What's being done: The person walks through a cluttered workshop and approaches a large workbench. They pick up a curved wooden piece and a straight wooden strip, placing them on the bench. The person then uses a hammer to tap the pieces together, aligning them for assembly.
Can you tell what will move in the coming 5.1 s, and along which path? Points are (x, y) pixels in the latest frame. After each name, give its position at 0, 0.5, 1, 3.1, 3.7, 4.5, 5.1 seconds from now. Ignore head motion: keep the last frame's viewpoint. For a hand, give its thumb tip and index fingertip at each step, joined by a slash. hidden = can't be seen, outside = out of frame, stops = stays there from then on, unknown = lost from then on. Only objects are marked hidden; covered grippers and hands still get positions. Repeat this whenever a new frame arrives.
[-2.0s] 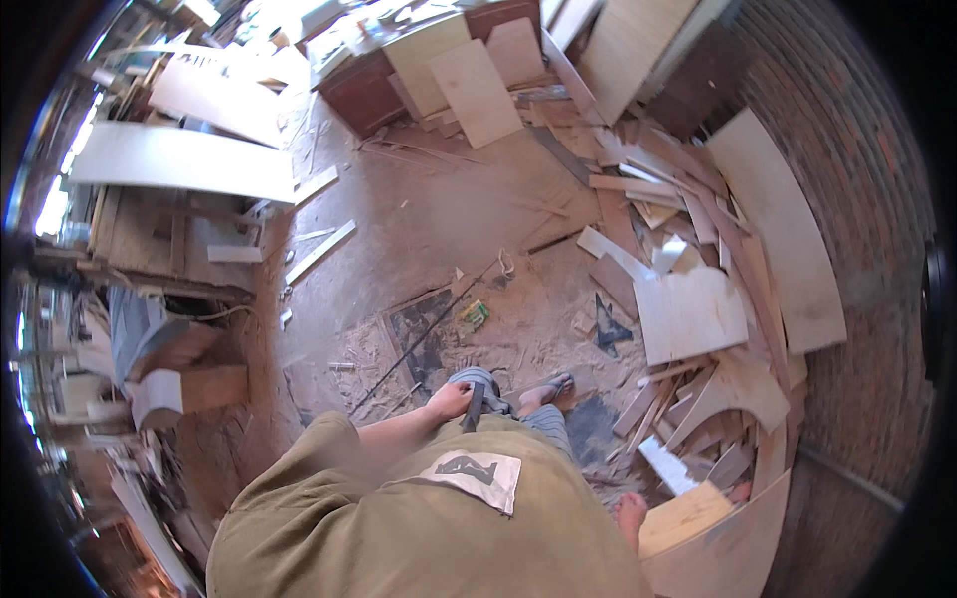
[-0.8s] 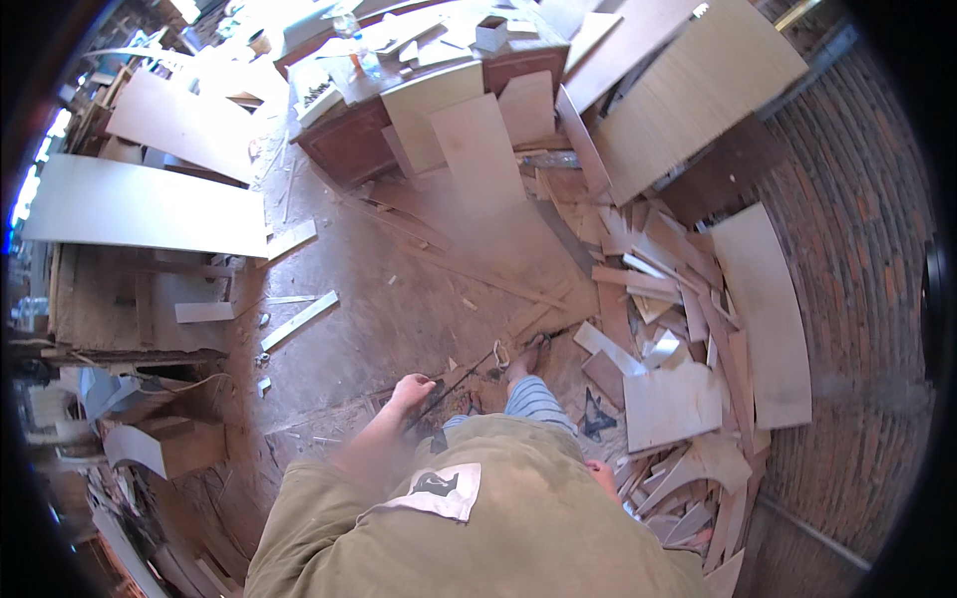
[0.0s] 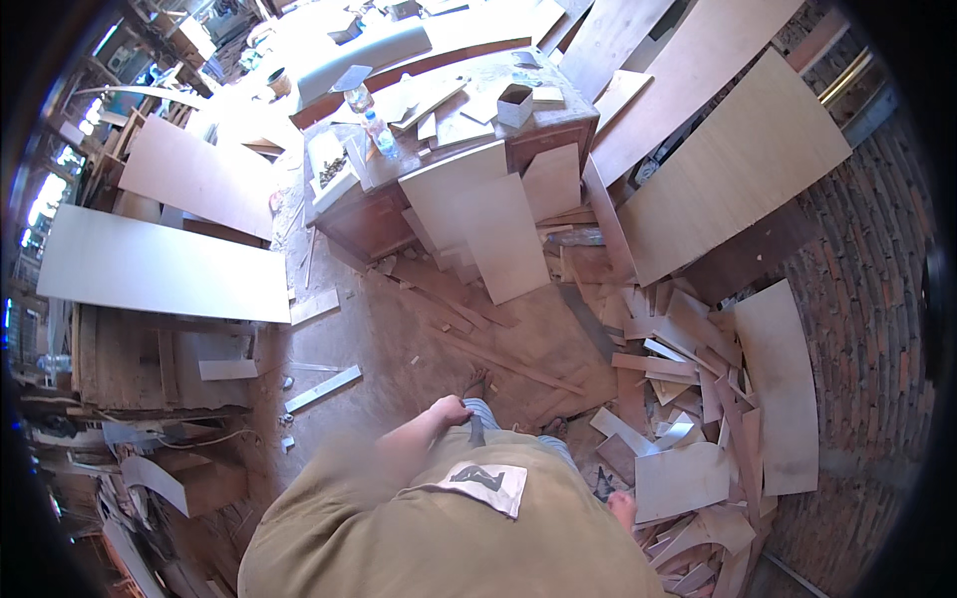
rectangular plywood board: hidden hidden hidden (623, 530) (640, 546) (622, 588) outside
left hand: (472, 415)/(463, 413) (429, 360)/(422, 358) (448, 347)/(448, 340) (563, 548)/(569, 515) (576, 540)/(583, 508) (637, 582)/(648, 571) outside
right hand: (610, 492)/(611, 490) (497, 527)/(498, 527) (405, 522)/(405, 521) (616, 530)/(630, 535) (654, 549)/(654, 548) outside/(607, 592) outside

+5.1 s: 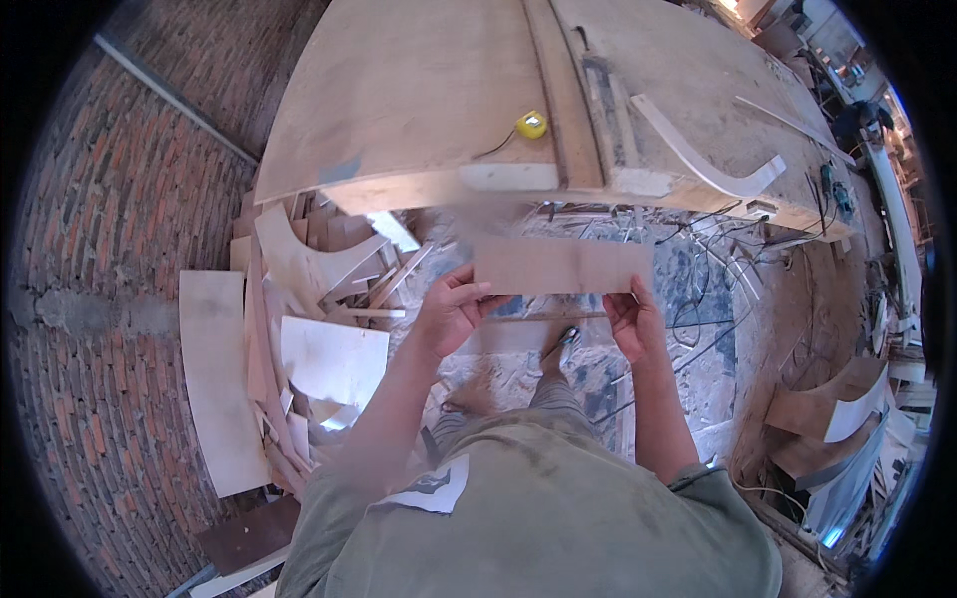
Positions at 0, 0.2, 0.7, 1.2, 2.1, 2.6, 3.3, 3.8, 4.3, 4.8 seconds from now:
rectangular plywood board: (561, 266) (637, 233) (701, 223) (735, 211) (684, 128) (668, 125) (671, 116) (711, 138) (699, 177) (688, 163)
curved wooden piece: (709, 175) (709, 175) (709, 175) (709, 175) (709, 175) (709, 175) (727, 181) (747, 161) stops
black power cord with plug: hidden hidden hidden hidden (747, 260) (747, 260) (747, 260) (747, 260) (747, 260) (697, 292)
left hand: (482, 282)/(496, 265) (561, 220)/(582, 217) (651, 180)/(659, 186) (707, 148)/(711, 158) (679, 66)/(681, 77) (708, 199)/(698, 169) (708, 182)/(705, 165) (733, 160)/(721, 146) (708, 185)/(688, 177) (706, 159)/(690, 167)
right hand: (636, 279)/(624, 275) (696, 259)/(684, 255) (737, 268)/(728, 265) (750, 284)/(748, 283) (702, 240)/(698, 243) (692, 262)/(689, 269) (677, 286)/(675, 292) (684, 268)/(682, 271) (668, 228)/(665, 232) (692, 342)/(686, 352)

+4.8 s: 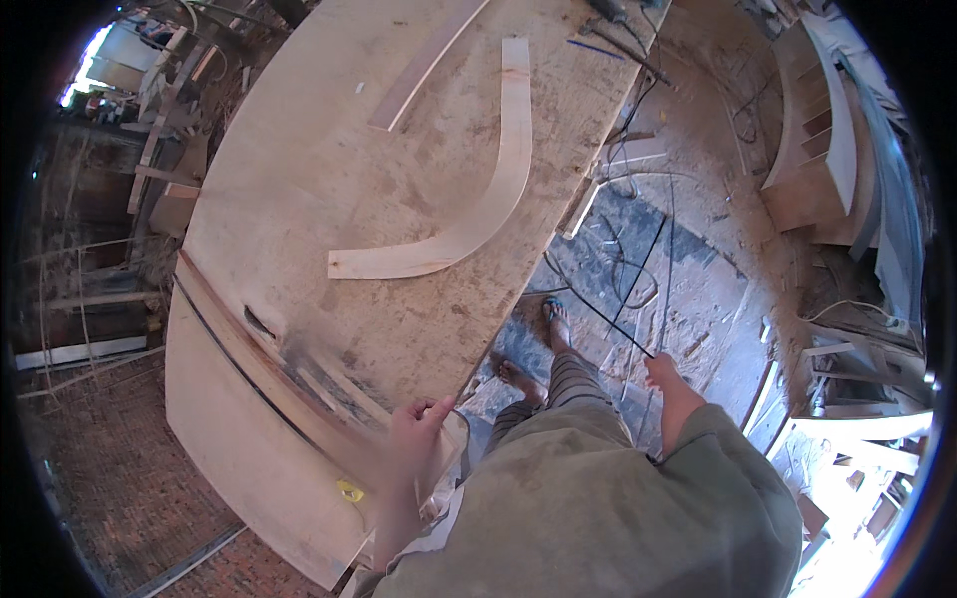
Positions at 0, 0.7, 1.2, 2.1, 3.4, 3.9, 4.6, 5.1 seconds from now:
rectangular plywood board: (438, 453) (457, 445) (480, 452) (522, 420) (476, 451) (519, 429) (492, 437) (473, 444)
black power cord with plug: (606, 318) (623, 346) (584, 303) (590, 296) (577, 296) stops
left hand: (447, 400)/(447, 415) (457, 375)/(467, 392) (467, 367)/(481, 389) (505, 361)/(516, 382) (464, 381)/(482, 399) (520, 369)/(530, 393) (489, 384)/(504, 409) (463, 388)/(483, 414)
right hand: (645, 357)/(648, 364) (675, 303)/(689, 294) (583, 243)/(580, 246) (576, 237)/(576, 244) (650, 336)/(647, 328) (645, 333)/(648, 328) (652, 312)/(652, 316) (651, 298)/(653, 296)

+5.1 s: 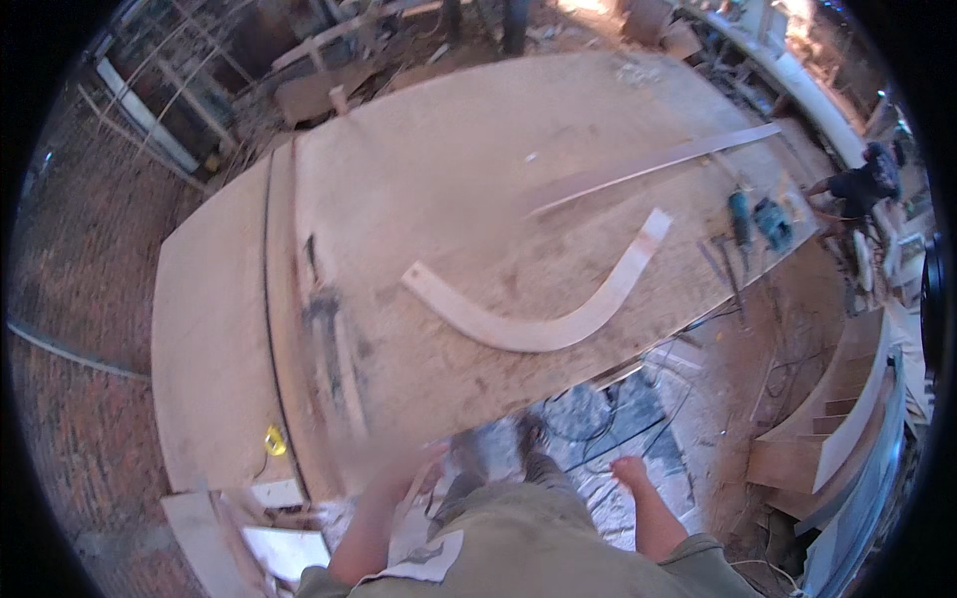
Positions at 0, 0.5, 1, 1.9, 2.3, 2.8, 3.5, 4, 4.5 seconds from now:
rectangular plywood board: (416, 486) (427, 512) (402, 484) (388, 493) (380, 509) (389, 518) (338, 443) (364, 409) (338, 363)
left hand: (440, 440)/(440, 469) (465, 455)/(464, 483) (415, 442)/(422, 470) (398, 453)/(407, 477) (405, 454)/(408, 480) (416, 462)/(419, 489) (267, 378)/(296, 389) (355, 438)/(347, 422) (348, 430)/(326, 418)
right hand: (613, 471)/(615, 471) (594, 447)/(595, 447) (549, 483)/(550, 473) outside unknown

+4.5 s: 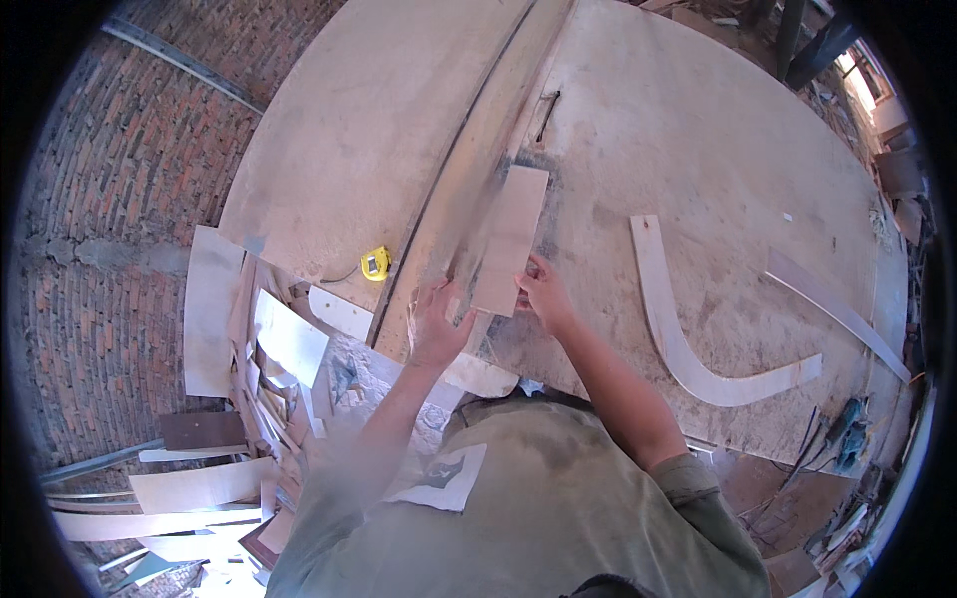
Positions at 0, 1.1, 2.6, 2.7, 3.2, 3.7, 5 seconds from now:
rectangular plywood board: (510, 241) (506, 200) (513, 174) (516, 170) (522, 158) (524, 156) (532, 137)
left hand: (472, 315)/(459, 287) (465, 253)/(473, 237) (475, 230)/(482, 206) (477, 225)/(484, 203) (481, 208)/(483, 201) (484, 203)/(489, 193) (499, 175)/(504, 167)
right hand: (515, 274)/(521, 253) (496, 272)/(510, 245) (505, 242)/(514, 222) (509, 238)/(516, 218) (516, 222)/(523, 203) (552, 257)/(561, 238) (582, 319)/(591, 301)

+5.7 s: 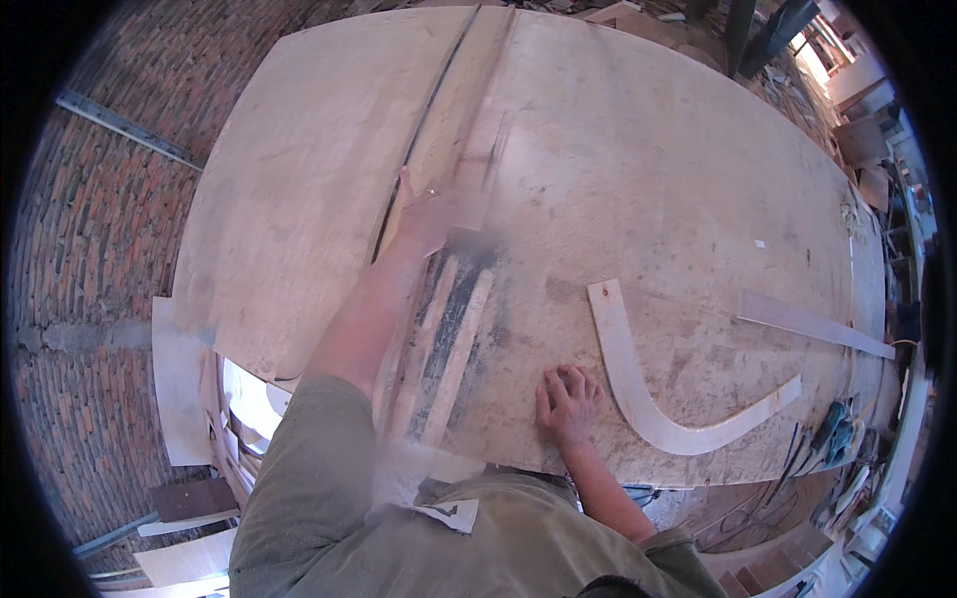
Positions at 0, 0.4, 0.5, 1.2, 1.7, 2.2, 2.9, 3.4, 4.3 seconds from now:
rectangular plywood board: (478, 172) (483, 167) (484, 164) (482, 153) (484, 146) (488, 123) (510, 80) (511, 75) hidden
left hand: (444, 223)/(448, 209) (448, 214)/(448, 197) (448, 212)/(449, 194) (449, 197)/(453, 183) (452, 194)/(454, 178) (458, 168)/(460, 155) (484, 112)/(485, 108) (512, 91)/(491, 84) (368, 31)/(361, 38)

